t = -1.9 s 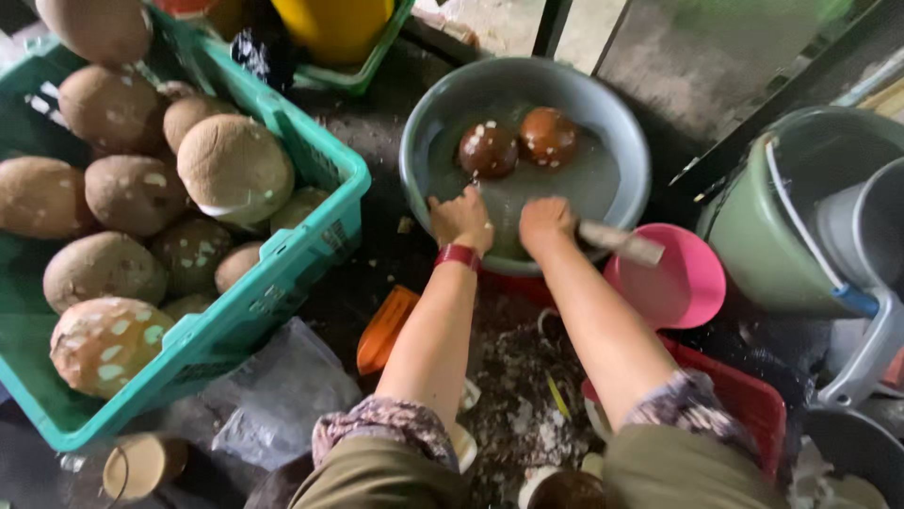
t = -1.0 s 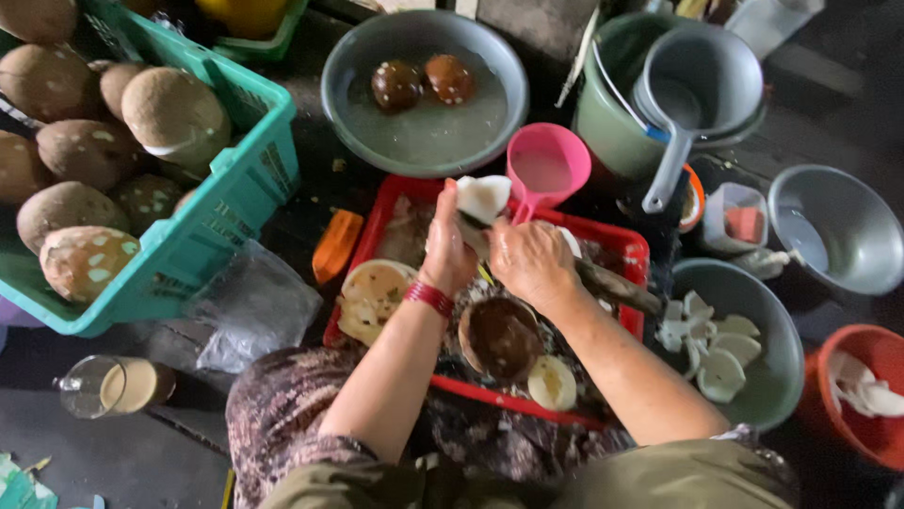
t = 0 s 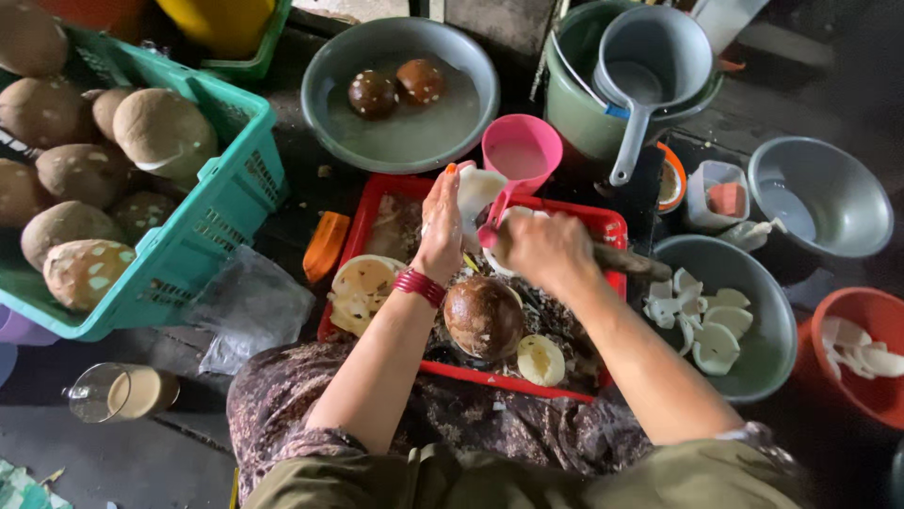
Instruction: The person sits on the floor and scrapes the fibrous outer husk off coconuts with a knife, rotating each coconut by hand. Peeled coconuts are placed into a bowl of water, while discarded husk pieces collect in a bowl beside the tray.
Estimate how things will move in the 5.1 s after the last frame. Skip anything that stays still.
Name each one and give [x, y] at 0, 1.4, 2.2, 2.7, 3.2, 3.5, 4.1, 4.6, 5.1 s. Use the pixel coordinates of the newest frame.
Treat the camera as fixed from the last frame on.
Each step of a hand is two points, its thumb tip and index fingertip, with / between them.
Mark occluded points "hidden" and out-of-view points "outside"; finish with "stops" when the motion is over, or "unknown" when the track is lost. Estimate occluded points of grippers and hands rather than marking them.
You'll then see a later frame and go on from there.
knife with wooden handle: [586, 252] [599, 243] [591, 222] [582, 260] [523, 363] [694, 296] [602, 311] [540, 248] [552, 233]
white coconut flesh piece: [479, 198] [476, 227] [471, 220] [469, 209] [434, 228] [443, 233] [439, 180] [418, 97] [413, 82]
left hand: [457, 170]/[478, 162] [452, 212]/[469, 200] [443, 197]/[470, 189] [451, 196]/[472, 192] [395, 206]/[434, 197] [404, 211]/[436, 204] [416, 181]/[431, 174] [407, 119]/[402, 102] [405, 101]/[398, 99]
right hand: [517, 237]/[518, 227] [494, 239]/[513, 243] [499, 237]/[510, 238] [497, 250]/[506, 249] [595, 349]/[593, 353] [701, 451]/[658, 438] [526, 271]/[531, 275] [530, 247]/[536, 232] [547, 242]/[545, 207]

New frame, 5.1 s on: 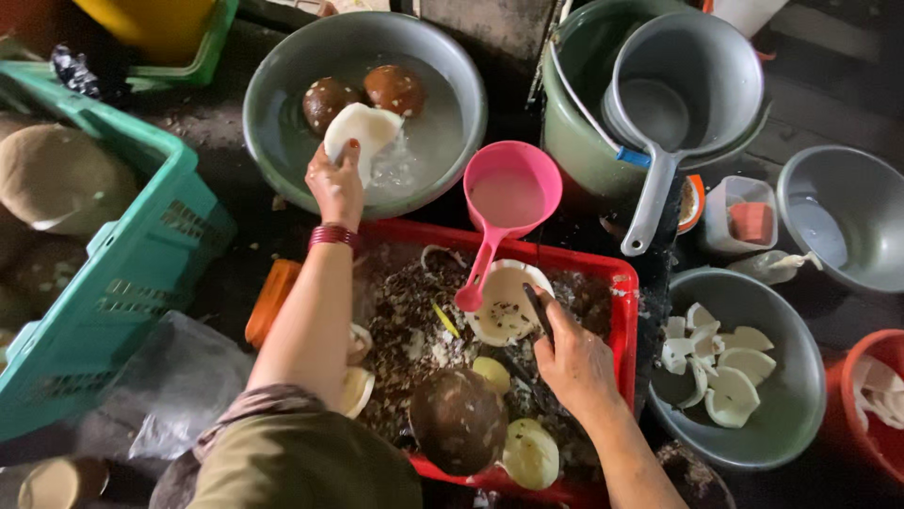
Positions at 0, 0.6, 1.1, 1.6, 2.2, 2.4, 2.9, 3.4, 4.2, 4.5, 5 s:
knife with wooden handle: [548, 332] [563, 391] [563, 391] [563, 391] [563, 391] [563, 391] [556, 364] [548, 366] [599, 347] [585, 342] [565, 323]
white coconut flesh piece: [362, 134] [552, 321] [736, 315] [726, 347] hidden hidden hidden hidden hidden hidden hidden
small white coconut flesh piece: hidden hidden hidden [531, 186] [714, 314] [693, 337] stops
large curved coconut flesh piece: [507, 301] [507, 301] [507, 301] [507, 301] [507, 301] [512, 307] [520, 306] [465, 257] [522, 333] [488, 342] [503, 332]
left hand: [360, 142]/[352, 138] [542, 273]/[532, 271] [518, 200]/[514, 199] [531, 216]/[526, 200] [496, 304]/[480, 258] [482, 310]/[469, 274] [495, 290]/[484, 269] [440, 264]/[442, 247] [486, 346]/[490, 292] [465, 338]/[473, 290] [466, 335]/[477, 293]
right hand: [541, 339]/[540, 291] [575, 326]/[567, 310] [720, 333]/[697, 316] [622, 305]/[586, 295] [715, 358]/[686, 336] [571, 367]/[581, 332] [549, 394]/[569, 331] [553, 390]/[549, 359] [564, 367]/[558, 328] [564, 360]/[553, 331] [544, 364]/[526, 331]

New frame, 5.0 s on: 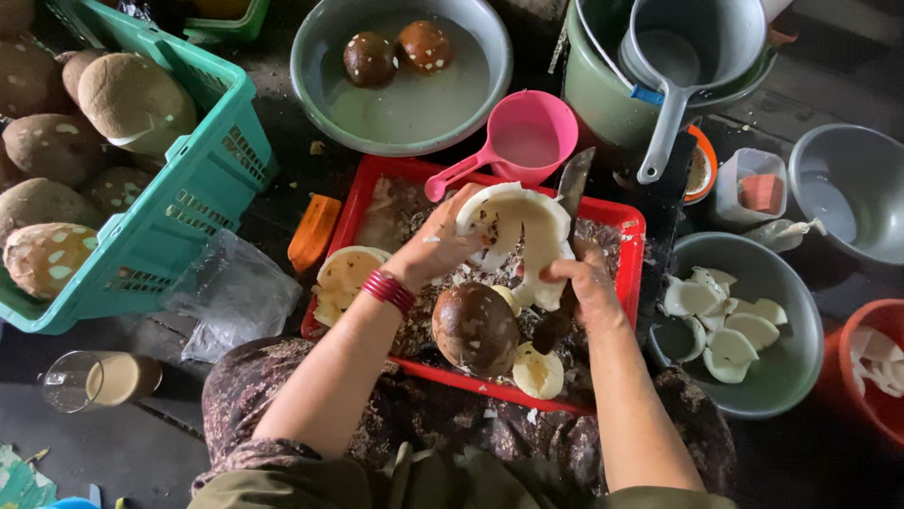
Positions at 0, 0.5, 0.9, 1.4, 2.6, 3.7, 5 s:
knife with wooden handle: [572, 219] [567, 217] [565, 230] [536, 307] [593, 313] [597, 295] [598, 264]
large curved coconut flesh piece: [517, 238] [427, 197] [442, 226] [449, 216] [468, 217] [471, 209] [470, 216]
left hand: [485, 235]/[497, 197] [428, 210]/[436, 186] [383, 188]/[456, 191] [414, 202]/[450, 193] [453, 186]/[479, 181] [461, 192]/[474, 169] [423, 175]/[470, 178]
right hand: [551, 269]/[537, 244] [565, 243]/[558, 239] [553, 253]/[544, 245] [483, 259]/[489, 261] [525, 269]/[522, 268] [517, 263]/[524, 271] [488, 216]/[509, 226]

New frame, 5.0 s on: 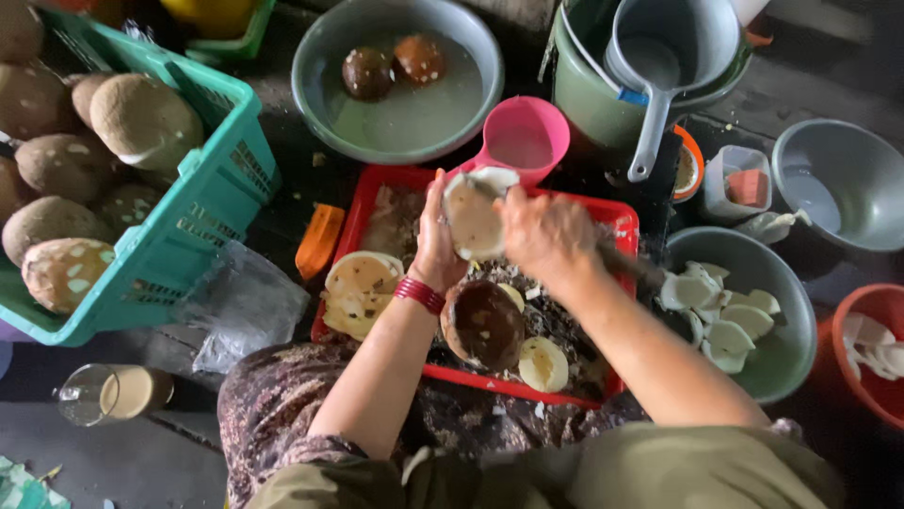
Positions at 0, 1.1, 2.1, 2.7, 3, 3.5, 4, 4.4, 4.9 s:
knife with wooden handle: [600, 250] [578, 262] [548, 235] [590, 213] [668, 226] [616, 236] [564, 221] [586, 272] [611, 279]
large curved coconut flesh piece: [477, 213] [452, 201] [411, 117] [503, 126] [607, 243] [692, 285] stops
long curved coconut flesh piece: [530, 237] [530, 237] [530, 237] [530, 237] [530, 237] [546, 240] [507, 169] [460, 208] [476, 229]
left hand: [431, 177]/[475, 179] [447, 172]/[466, 163] [400, 118]/[394, 110] [463, 116]/[474, 120] [559, 251]/[568, 193] [531, 212]/[541, 192] [474, 174]/[480, 139] [438, 199]/[457, 175] [461, 229]/[465, 190]
right hand: [494, 212]/[514, 221] [496, 240]/[512, 249] [540, 242]/[557, 239] [561, 223]/[577, 202] [636, 245]/[652, 243] [601, 253]/[622, 247] [534, 193]/[533, 192] [515, 221]/[521, 213] [515, 245]/[517, 237]

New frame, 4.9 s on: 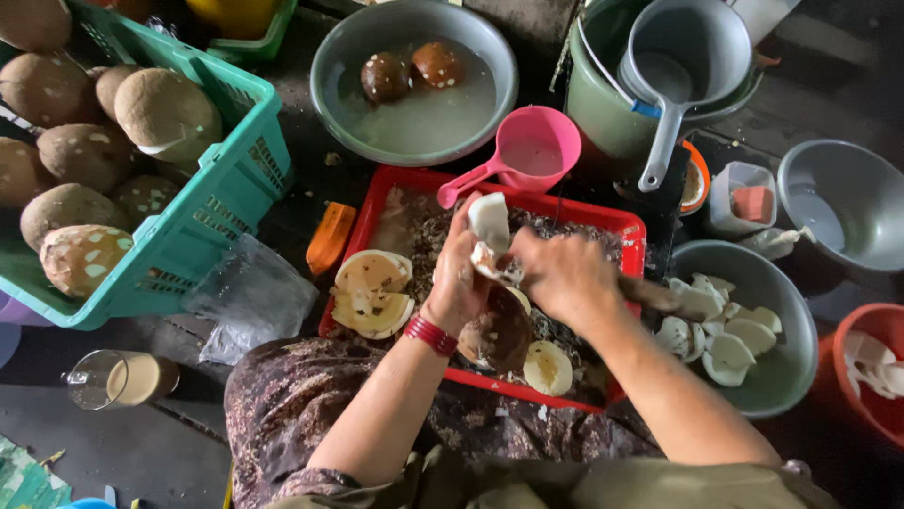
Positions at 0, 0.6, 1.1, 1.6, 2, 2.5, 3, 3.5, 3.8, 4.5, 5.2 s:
knife with wooden handle: [621, 287] [618, 282] [625, 299] [633, 276] [624, 272] [570, 289] [578, 306] [603, 278] [593, 281] [564, 309] [582, 300]
long curved coconut flesh piece: [490, 233] [492, 232] [487, 230] [477, 217] [487, 218] [496, 213] [493, 210] [495, 204] [494, 198] [487, 198] [475, 202]
left hand: [476, 233]/[481, 195] [481, 232]/[485, 195] [476, 235]/[490, 194] [471, 228]/[481, 191] [468, 204]/[485, 187] [447, 193]/[498, 196] [460, 215]/[478, 186] [457, 213]/[476, 176] [451, 212]/[473, 174] [445, 200]/[471, 176] [420, 187]/[457, 177]
right hand: [528, 250]/[530, 243] [524, 243]/[530, 238] [547, 249]/[545, 249] [551, 245]/[553, 250] [533, 245]/[538, 239] [521, 242]/[526, 237] [509, 252]/[511, 248] [510, 226]/[524, 242] [510, 234]/[519, 248] [503, 265]/[515, 275] [485, 245]/[497, 256]

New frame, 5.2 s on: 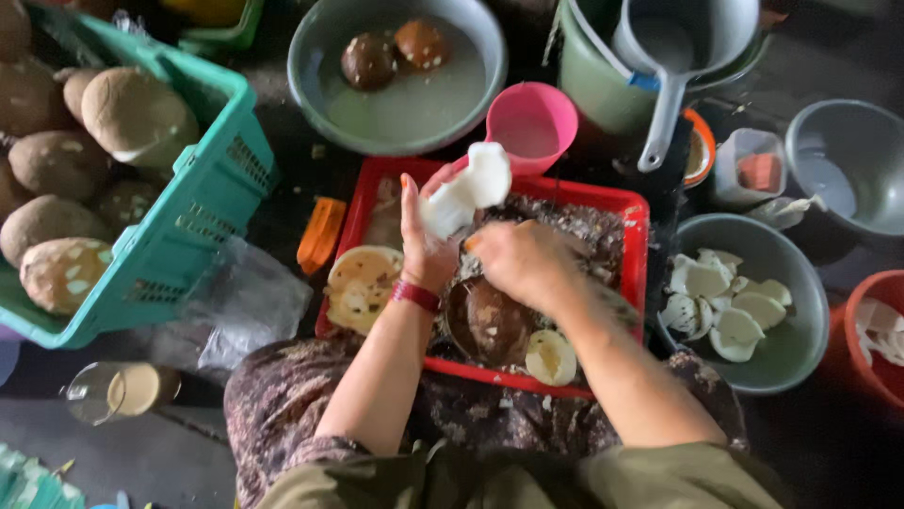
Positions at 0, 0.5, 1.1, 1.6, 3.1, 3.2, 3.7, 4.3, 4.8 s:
knife with wooden handle: [586, 286] [519, 226] stops
long curved coconut flesh piece: [469, 191] [476, 155] [437, 134] [477, 98] [756, 296] stops
brown speckled coconut: [489, 320] [489, 320] [489, 320] [489, 320] [480, 318] [487, 321] [477, 292] [387, 98] [409, 79]
left hand: [409, 181]/[448, 168] [430, 143]/[413, 119] [385, 110]/[375, 100] [378, 127]/[367, 124] [485, 372]/[450, 291] [486, 375]/[458, 297] [487, 328]/[459, 247] [396, 100]/[378, 65] [368, 60]/[339, 14]
right hand: [480, 239]/[493, 249] [478, 123]/[477, 105] [409, 92]/[419, 77] [463, 59]/[462, 43] [557, 313]/[558, 293] [557, 311]/[558, 294] [549, 277]/[547, 273] [547, 288]/[551, 279] [545, 307]/[556, 295]

